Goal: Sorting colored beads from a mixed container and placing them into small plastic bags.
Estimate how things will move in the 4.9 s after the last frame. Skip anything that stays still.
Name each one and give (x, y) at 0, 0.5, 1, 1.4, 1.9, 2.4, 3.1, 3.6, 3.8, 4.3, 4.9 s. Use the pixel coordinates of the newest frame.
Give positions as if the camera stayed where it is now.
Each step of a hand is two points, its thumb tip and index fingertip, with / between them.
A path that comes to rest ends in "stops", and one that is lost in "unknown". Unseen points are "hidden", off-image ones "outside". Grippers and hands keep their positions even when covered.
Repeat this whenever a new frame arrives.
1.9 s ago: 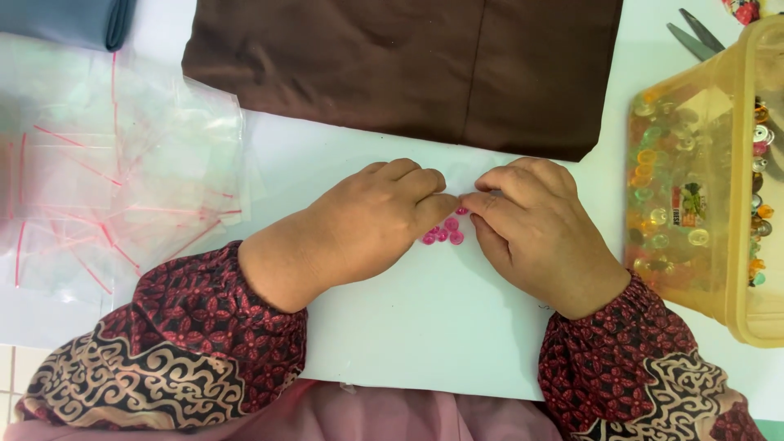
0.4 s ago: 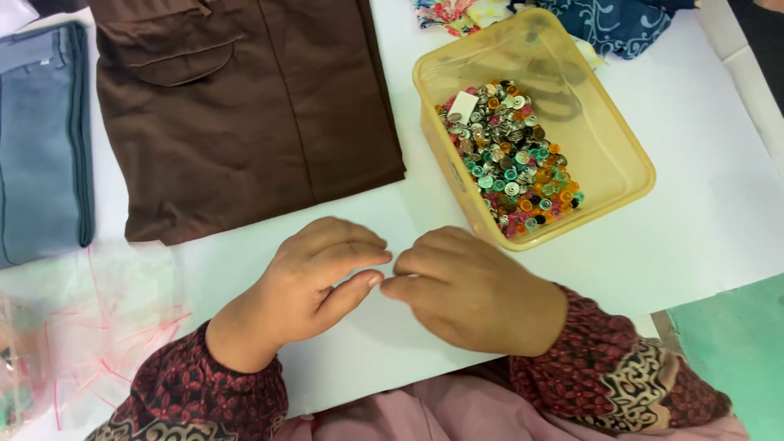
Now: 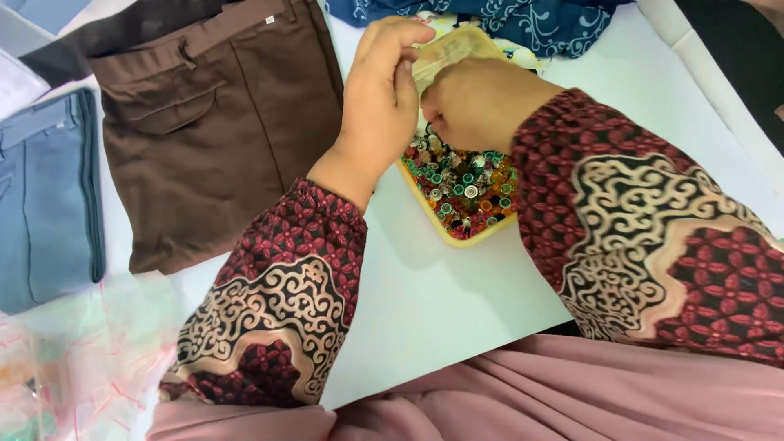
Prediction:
left hand: (396, 63)/(429, 35) (422, 95)/(446, 96) (422, 111)/(448, 84) (421, 97)/(448, 82) (422, 85)/(425, 49) (422, 85)/(425, 77) (425, 85)/(428, 84) (426, 86)/(430, 84) (427, 86)/(432, 83) (431, 84)/(437, 80) (323, 235)/(325, 239)
right hand: (442, 117)/(452, 132) (437, 173)/(438, 148) (449, 115)/(440, 110) (435, 115)/(433, 115) (443, 80)/(444, 75) (444, 98)/(440, 85) (447, 171)/(448, 170) (448, 168)/(439, 176) (445, 161)/(443, 168) (440, 143)/(452, 146) (375, 217)/(374, 215)

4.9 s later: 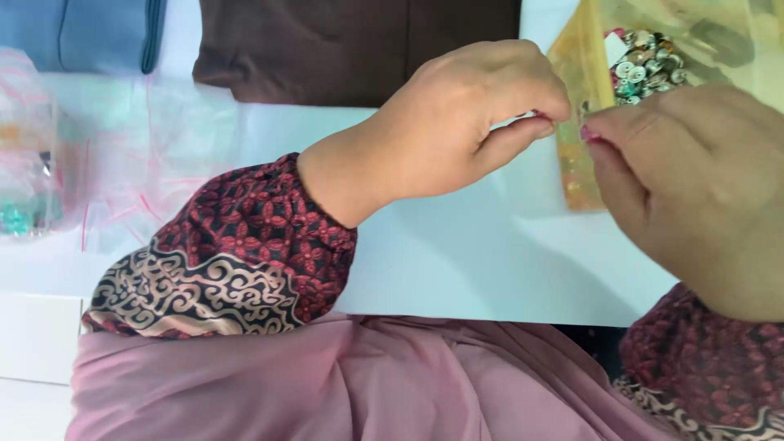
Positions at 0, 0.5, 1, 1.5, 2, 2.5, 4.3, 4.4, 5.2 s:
left hand: (550, 118)/(559, 123) (500, 116)/(495, 119) (619, 141)/(618, 134) (341, 121)/(367, 123) (362, 132)/(377, 141) (354, 139)/(379, 146) (361, 146)/(379, 148) (361, 147)/(377, 150) (140, 63)/(143, 59)
right hand: (598, 126)/(597, 124) (609, 112)/(614, 84) (708, 125)/(712, 106) (424, 150)/(416, 141) (426, 162)/(418, 150) (435, 166)/(421, 147) (665, 156)/(646, 133) (650, 145)/(661, 112) (262, 90)/(259, 88)

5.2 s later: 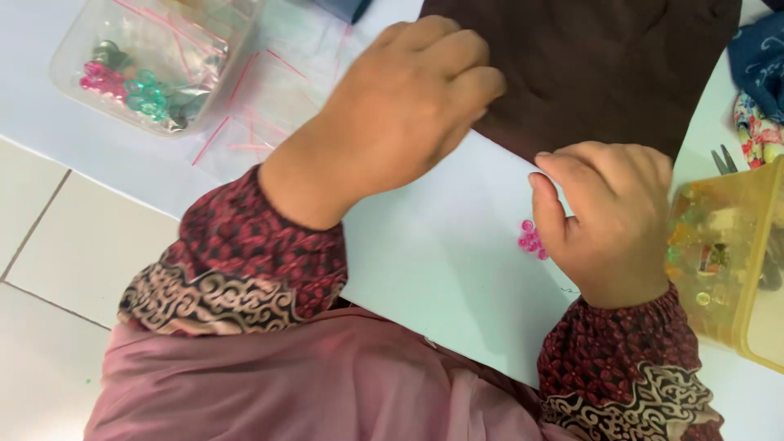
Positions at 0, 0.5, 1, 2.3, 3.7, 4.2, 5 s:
small clear zip bag: hidden (353, 154) (366, 164) (599, 135) (582, 163) (585, 171) (585, 198)
left hand: (486, 98)/(485, 94) (329, 210)/(325, 178) (340, 218)/(338, 179) (570, 182)/(562, 167) (563, 171)/(585, 98) (558, 139)/(541, 153) (593, 219)/(608, 177)
right hand: (545, 167)/(544, 163) (372, 163)/(361, 133) (409, 159)/(402, 164) (581, 182)/(583, 183) (589, 201)/(594, 199) (608, 184)/(610, 194) (566, 196)/(583, 200)

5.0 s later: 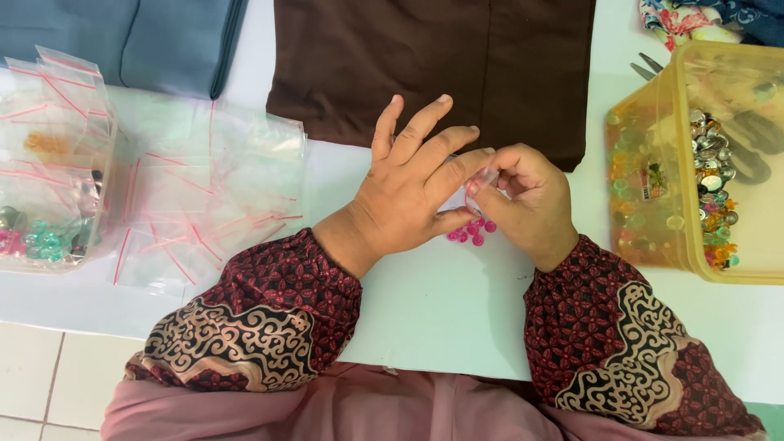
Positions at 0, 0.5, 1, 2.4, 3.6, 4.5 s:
small clear zip bag: (480, 181) (485, 188) (482, 197) (464, 183) (466, 200) (404, 121)
left hand: (488, 202)/(484, 155) (493, 206)/(487, 157) (479, 190)/(486, 166) (470, 204)/(463, 154) (485, 235)/(487, 176) (409, 130)/(417, 90)
right hand: (473, 182)/(488, 180) (481, 182)/(489, 181) (481, 183)/(487, 185) (484, 235)/(473, 227) (554, 201)/(557, 207) (472, 255)/(472, 237)

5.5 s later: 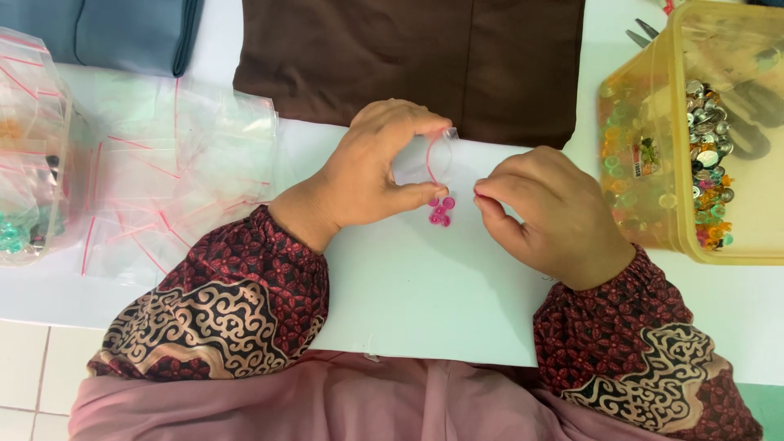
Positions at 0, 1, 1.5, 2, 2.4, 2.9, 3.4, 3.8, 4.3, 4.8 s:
small clear zip bag: (431, 159) (443, 196) (373, 93) (425, 174) (379, 91) (374, 105) (423, 165) (397, 112) (378, 108) (380, 148)
bunch of pink beads: (441, 209) (441, 209) (441, 209) (441, 209) (441, 209) (378, 157) (378, 141) (378, 131) (374, 159) (376, 194)
left hand: (447, 194)/(446, 131) (455, 229)/(465, 162) (394, 123)/(384, 53) (443, 206)/(445, 139) (408, 135)/(397, 74) (388, 127)/(390, 70) (439, 200)/(442, 134) (412, 145)/(402, 81) (392, 122)/(394, 73) (378, 149)/(408, 100)
right hand: (485, 195)/(486, 198) (484, 194)/(487, 177) (443, 214)/(430, 207) (478, 195)/(472, 196) (464, 199)/(465, 194) (429, 238)/(431, 215) (479, 200)/(480, 208) (474, 194)/(476, 194) (445, 221)/(417, 217) (434, 225)/(435, 226)

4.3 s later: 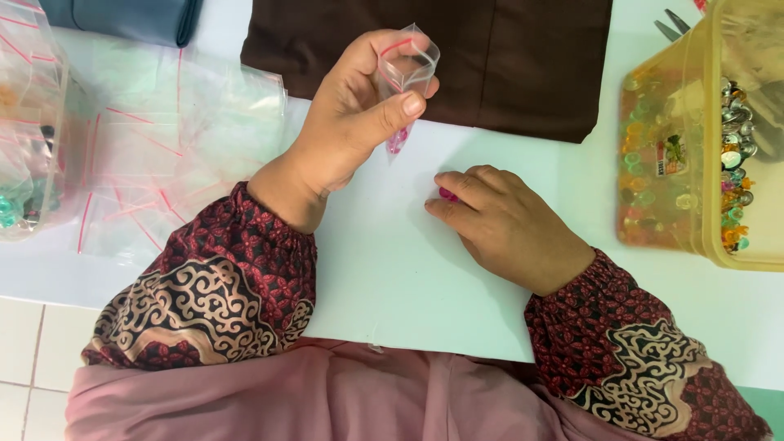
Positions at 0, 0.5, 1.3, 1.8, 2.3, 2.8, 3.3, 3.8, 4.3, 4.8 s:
small clear zip bag: (404, 83) (407, 126) (368, 66) (418, 94) (459, 154) (414, 93) (455, 167) (461, 173) (474, 162) (496, 137)
bunch of pink beads: (397, 138) (400, 176) (382, 106) (398, 128) (406, 139) (414, 147) (434, 172) (439, 178) (444, 182) (454, 150)
left hand: (420, 99)/(423, 47) (406, 127)/(438, 76) (386, 78)/(383, 27) (447, 122)/(425, 63) (466, 175)/(467, 121) (439, 119)/(422, 65) (467, 196)/(470, 150) (469, 200)/(476, 151) (470, 206)/(484, 134) (459, 173)/(472, 140)
right hand: (461, 208)/(433, 203) (452, 211)/(452, 213) (508, 175)/(504, 166) (451, 205)/(450, 183) (532, 177)/(531, 175) (528, 182)/(534, 179) (521, 188)/(530, 183) (468, 223)/(482, 182) (508, 175)/(514, 173) (551, 154)/(559, 153)

